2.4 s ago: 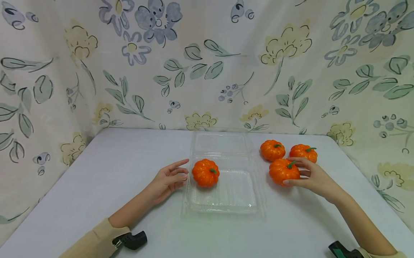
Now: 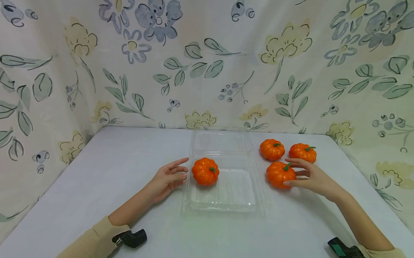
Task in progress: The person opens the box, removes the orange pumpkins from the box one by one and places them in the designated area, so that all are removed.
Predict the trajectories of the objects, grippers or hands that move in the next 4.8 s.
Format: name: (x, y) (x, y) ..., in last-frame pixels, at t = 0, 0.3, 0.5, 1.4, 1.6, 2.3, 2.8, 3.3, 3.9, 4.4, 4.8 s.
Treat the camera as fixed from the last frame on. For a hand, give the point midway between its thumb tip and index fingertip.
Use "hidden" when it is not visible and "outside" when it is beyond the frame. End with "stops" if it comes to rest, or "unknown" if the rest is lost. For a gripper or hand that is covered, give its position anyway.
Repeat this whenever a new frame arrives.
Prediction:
right hand: (287, 172) (290, 169) (292, 168) (294, 160) (292, 161) (277, 160) (261, 156) (247, 155) (229, 159) (217, 166) (212, 169)

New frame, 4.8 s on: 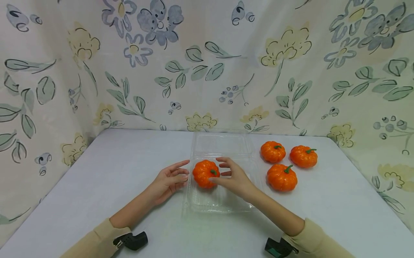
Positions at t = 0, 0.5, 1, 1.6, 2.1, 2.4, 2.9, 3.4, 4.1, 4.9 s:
small orange pumpkin: (206, 174) (206, 174) (206, 174) (208, 174) (210, 174) (211, 173) (215, 173) (217, 173) (223, 174) (234, 173)
right hand: (213, 171) (209, 171) (205, 172) (207, 171) (210, 171) (211, 171) (214, 170) (218, 170) (223, 171) (235, 170)

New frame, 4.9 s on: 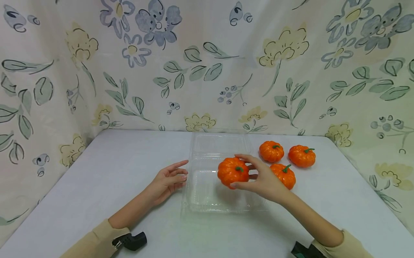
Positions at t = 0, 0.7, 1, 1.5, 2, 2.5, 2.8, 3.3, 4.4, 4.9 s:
small orange pumpkin: (233, 173) (246, 171) (252, 170) (263, 169) (277, 167) (289, 167) (296, 166) (306, 167) (317, 168) (322, 167)
right hand: (233, 169) (246, 168) (253, 167) (265, 167) (280, 164) (292, 163) (298, 163) (309, 165) (321, 163) (327, 162)

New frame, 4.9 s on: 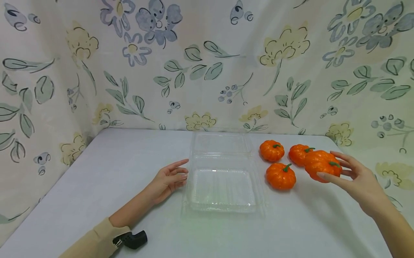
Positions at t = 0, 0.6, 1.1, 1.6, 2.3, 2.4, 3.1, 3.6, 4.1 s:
small orange pumpkin: (323, 166) (325, 166) (324, 169) (320, 172) (315, 178) stops
right hand: (327, 162) (330, 163) (331, 165) (327, 168) (321, 173) (320, 173) stops

